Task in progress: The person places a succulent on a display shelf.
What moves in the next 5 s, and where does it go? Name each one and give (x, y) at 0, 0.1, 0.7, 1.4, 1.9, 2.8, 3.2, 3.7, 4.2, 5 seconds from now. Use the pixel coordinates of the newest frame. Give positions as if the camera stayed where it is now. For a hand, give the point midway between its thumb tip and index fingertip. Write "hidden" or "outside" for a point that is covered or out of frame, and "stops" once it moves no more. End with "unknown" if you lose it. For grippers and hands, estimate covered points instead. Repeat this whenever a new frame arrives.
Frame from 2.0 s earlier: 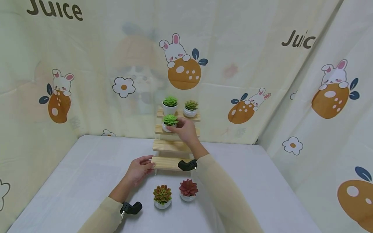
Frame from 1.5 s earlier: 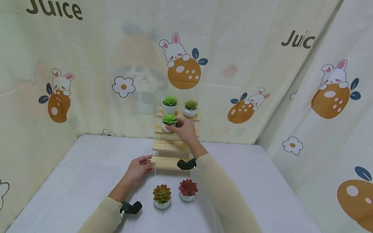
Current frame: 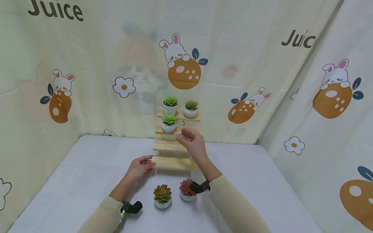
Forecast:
red succulent in white pot: (188, 190) (188, 190) (188, 190) (188, 190) (188, 190) (188, 189) (188, 189) (188, 189) (189, 189) (187, 182)
right hand: (186, 133) (186, 135) (192, 152) (196, 170) (197, 183) (195, 187) (195, 187) (195, 187) (194, 187) (194, 180)

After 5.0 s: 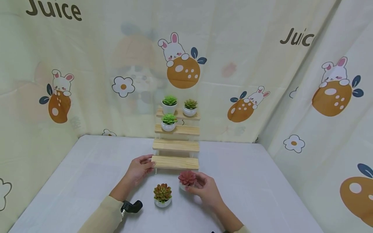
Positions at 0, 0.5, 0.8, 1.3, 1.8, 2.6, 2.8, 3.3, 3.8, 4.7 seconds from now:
red succulent in white pot: (187, 181) (188, 171) (189, 163) (190, 152) (192, 141) (190, 129) (190, 127) (189, 125) stops
right hand: (194, 179) (195, 169) (196, 162) (197, 152) (199, 141) (196, 129) (196, 127) stops

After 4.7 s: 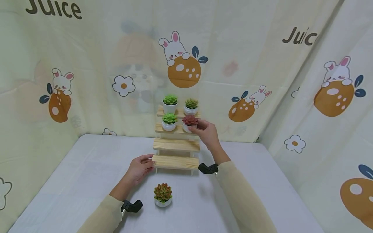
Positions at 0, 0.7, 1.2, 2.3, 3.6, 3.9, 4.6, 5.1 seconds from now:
orange-green succulent in white pot: (163, 195) (163, 195) (163, 195) (163, 195) (163, 195) (163, 194) (166, 184) (167, 175)
right hand: (197, 124) (201, 134) (198, 158) (176, 192) (170, 192) (170, 192) (172, 182) (174, 172)

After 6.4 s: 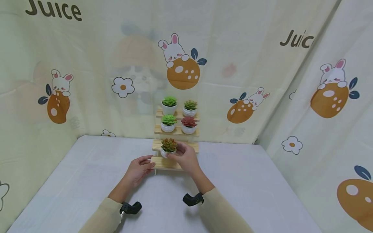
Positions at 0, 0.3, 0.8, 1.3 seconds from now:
orange-green succulent in white pot: (169, 148) (168, 145) (166, 141) (167, 140)

